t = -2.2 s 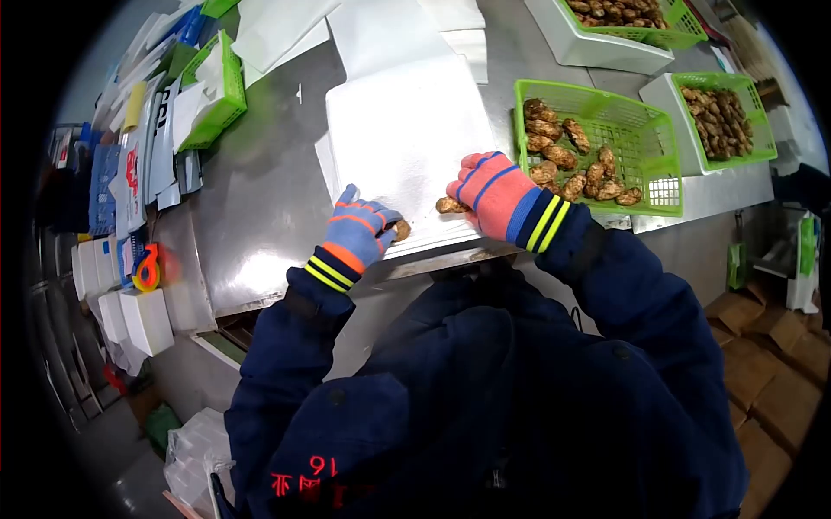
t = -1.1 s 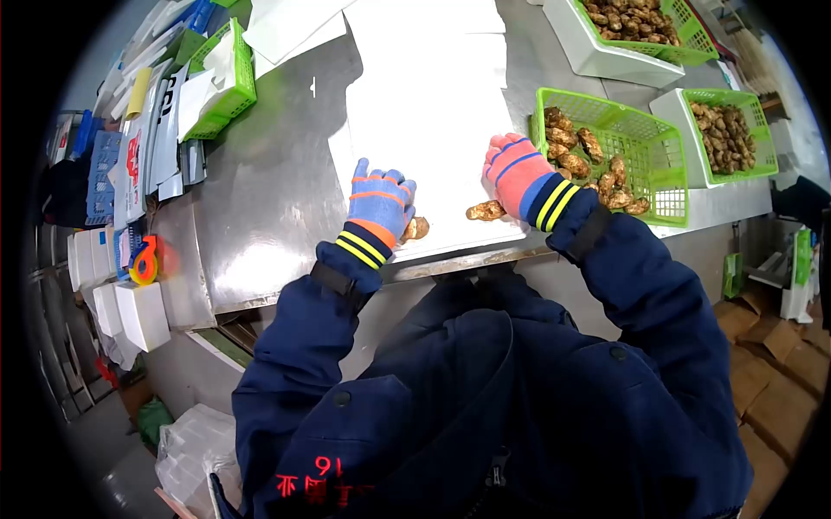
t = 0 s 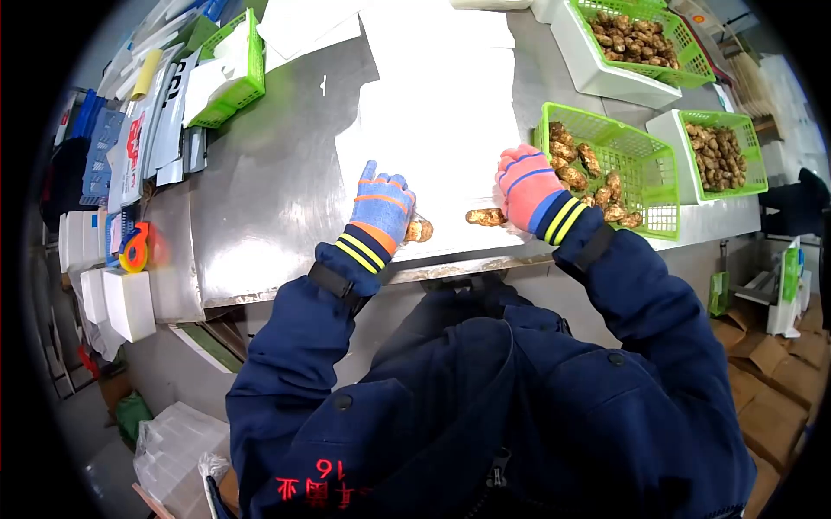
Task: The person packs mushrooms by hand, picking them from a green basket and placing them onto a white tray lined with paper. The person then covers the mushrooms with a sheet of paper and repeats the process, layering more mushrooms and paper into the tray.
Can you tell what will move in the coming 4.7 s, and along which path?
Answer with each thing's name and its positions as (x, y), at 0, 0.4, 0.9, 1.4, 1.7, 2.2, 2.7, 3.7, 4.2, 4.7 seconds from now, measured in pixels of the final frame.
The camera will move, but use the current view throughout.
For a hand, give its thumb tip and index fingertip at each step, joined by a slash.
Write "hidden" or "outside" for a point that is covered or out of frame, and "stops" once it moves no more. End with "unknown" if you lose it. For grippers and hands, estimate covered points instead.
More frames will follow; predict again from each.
brown mushroom: (601, 199) (601, 199) (601, 199) (609, 199) (613, 199) (620, 187) (425, 201) (425, 211) (427, 210) (418, 211)
brown mushroom: (613, 186) (613, 186) (613, 186) (613, 186) (613, 186) (613, 186) (613, 186) (495, 183) (474, 194) (484, 198)
left hand: (403, 205)/(403, 204) (403, 209)/(406, 206) (416, 246)/(416, 222) (437, 204)/(444, 177) (481, 196)/(490, 173) (528, 192)/(539, 156) (424, 212)/(433, 187) (414, 216)/(431, 205) (415, 217)/(433, 204) (412, 196)/(418, 171)
right hand: (505, 195)/(502, 179) (496, 197)/(493, 190) (538, 227)/(529, 211) (624, 186)/(614, 178) (617, 201)/(606, 190) (618, 192)/(627, 182) (644, 189)/(641, 172) (504, 186)/(498, 174) (488, 197)/(475, 181) (498, 175)/(486, 162)

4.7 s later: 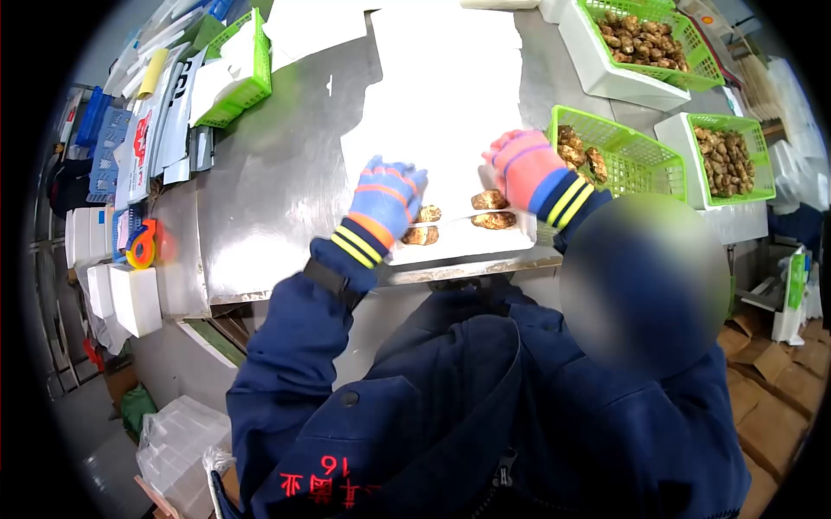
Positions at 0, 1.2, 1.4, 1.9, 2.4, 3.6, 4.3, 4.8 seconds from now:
long white paper liner: (444, 130) (446, 127) (447, 120) (447, 120) (447, 120) (447, 120) (440, 112) (444, 109)
brown mushroom: (625, 219) (625, 219) (625, 219) (636, 196) (429, 175) (414, 196) stops
brown mushroom: (640, 227) (640, 227) (640, 227) (639, 228) (639, 229) (490, 180) stops
left hand: (418, 199)/(424, 174) (420, 218)/(420, 205) (429, 198)/(435, 179) (625, 226)/(625, 209) (436, 187)/(440, 158) (397, 164)/(385, 126) (398, 136)/(368, 96) (397, 163)/(390, 137)
right hand: (504, 179)/(492, 166) (531, 201)/(523, 181) (643, 211)/(637, 186) (640, 214)/(648, 199) (641, 230)/(640, 222) (516, 138)/(519, 110) (498, 74)/(498, 69) (515, 88)/(513, 72)

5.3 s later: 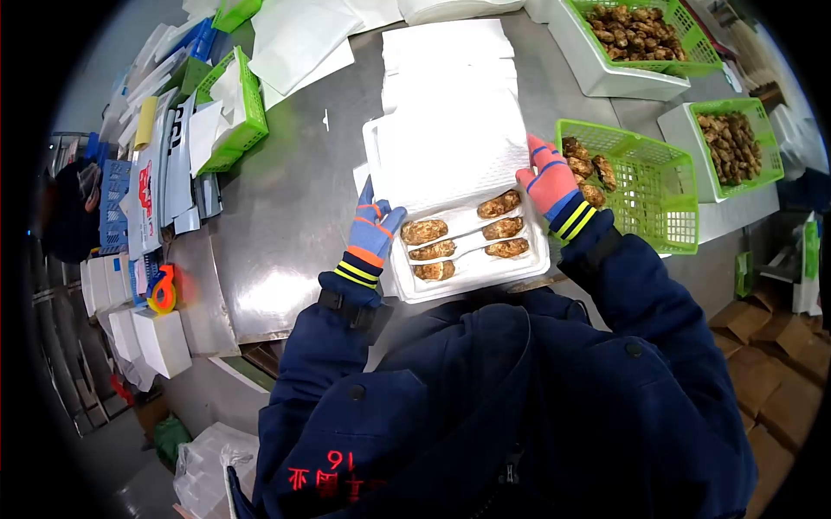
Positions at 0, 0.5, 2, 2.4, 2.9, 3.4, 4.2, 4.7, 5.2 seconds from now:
brown mushroom: hidden hidden (604, 165) (562, 179) (436, 201) (434, 203) hidden hidden (430, 200)
brown mushroom: (590, 194) (590, 194) (590, 194) (590, 194) (589, 192) (588, 156) (514, 175) (512, 186) (487, 186)
left hand: (405, 215)/(373, 174) (411, 218)/(394, 199) (411, 178)/(407, 146) (544, 149)/(563, 170) (424, 214)/(432, 191) (422, 212)/(429, 195) (489, 191)/(485, 169) (482, 202)/(481, 182) (394, 154)/(363, 123)
right hand: (514, 174)/(524, 135) (515, 179)/(511, 149) (605, 171)/(614, 175) (596, 171)/(598, 144) (598, 205)/(599, 193) (594, 177)/(601, 163) (525, 178)/(520, 155) (561, 171)/(556, 156) (499, 113)/(517, 104)

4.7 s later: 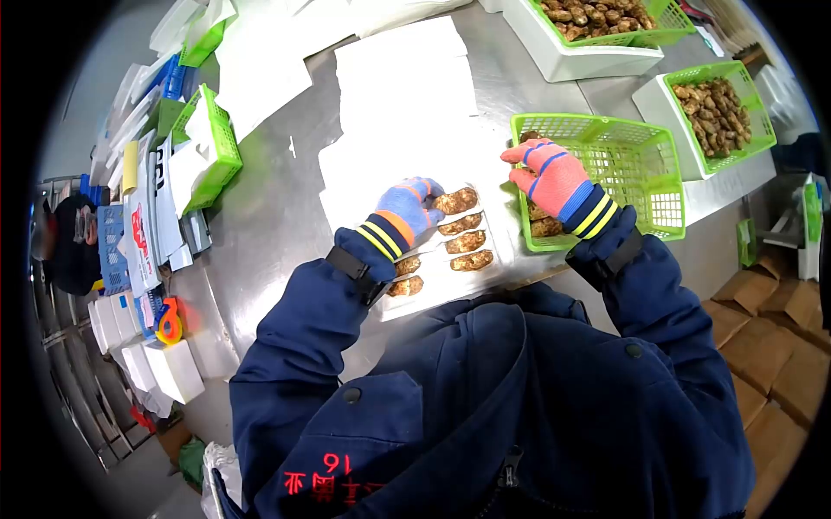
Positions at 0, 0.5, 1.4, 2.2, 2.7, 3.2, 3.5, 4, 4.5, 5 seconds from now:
left hand: (440, 214)/(438, 194) (349, 178)/(316, 153) (367, 217)/(337, 178) (370, 218)/(353, 205) (380, 216)/(379, 202) (377, 203)/(376, 196) (382, 199)/(381, 195) (376, 214)/(377, 209) (354, 213)/(369, 199) (389, 247)/(379, 211)
right hand: (512, 174)/(506, 159) (446, 121)/(467, 107) (461, 179)/(458, 141) (451, 216)/(427, 183) (438, 203)/(436, 185) (434, 197)/(444, 187) (426, 195)/(437, 180) (429, 202)/(438, 181) (464, 175)/(458, 162) (592, 163)/(590, 156)

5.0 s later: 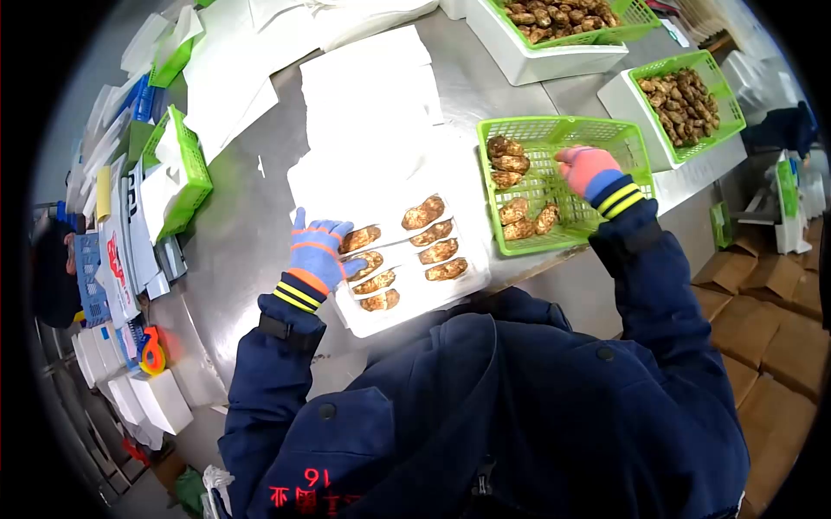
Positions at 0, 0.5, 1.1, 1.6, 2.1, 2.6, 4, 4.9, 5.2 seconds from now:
brown mushroom: (513, 210) (513, 210) (522, 190) (422, 206) (251, 260) (316, 220) (350, 218) (553, 143) (569, 157)
left hand: (363, 263)/(350, 227) (332, 239)/(332, 218) (342, 250)/(349, 241) (368, 235)/(368, 227) (242, 262)/(229, 245) (298, 227)/(290, 206) (359, 249)/(354, 235) stops
right hand: (561, 163)/(558, 156) (541, 184)/(535, 183) (525, 195)/(528, 179) (435, 215)/(430, 191) (361, 242)/(350, 227) (361, 221)/(342, 192) (325, 195)/(341, 189) (555, 154)/(562, 145) (542, 159)/(543, 146)

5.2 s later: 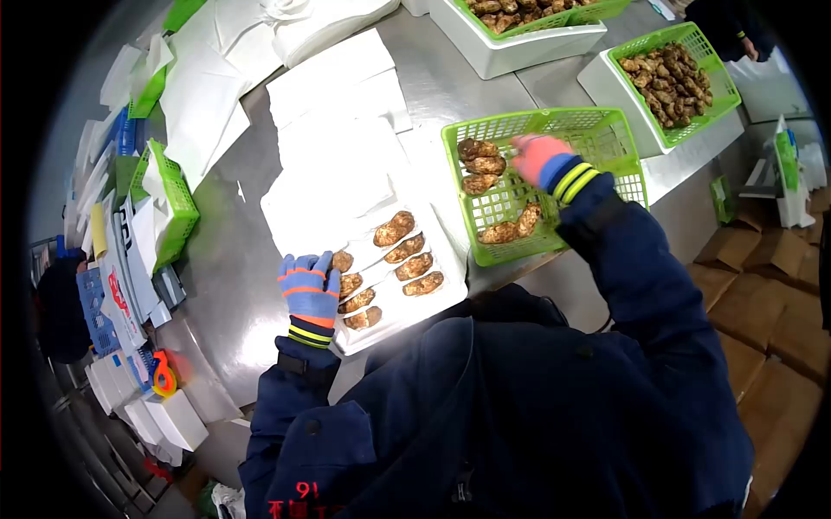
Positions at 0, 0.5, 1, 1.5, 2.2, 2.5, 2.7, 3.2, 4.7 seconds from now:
brown mushroom: (546, 152) (572, 168) stops
brown mushroom: (476, 149) (476, 154) (362, 191) (322, 245) (329, 241) stops
brown mushroom: (484, 165) (484, 165) (484, 165) (484, 165) (484, 165) (460, 162) (484, 155) (404, 189) (364, 212)
left hand: (334, 272)/(331, 255) (333, 271)/(329, 255) (333, 271)/(327, 256) (332, 272)/(326, 259) (333, 271)/(328, 252) (332, 269)/(327, 251) (336, 265)/(330, 247) (360, 204)/(365, 182) (318, 249)/(316, 232)
right hand: (515, 158)/(518, 143) (481, 161)/(501, 163) (365, 195)/(339, 185) (324, 221)/(304, 223) (491, 164)/(483, 152) (467, 180)/(463, 168) (486, 152)/(470, 140) (428, 194)/(418, 175) (392, 198)/(377, 197)

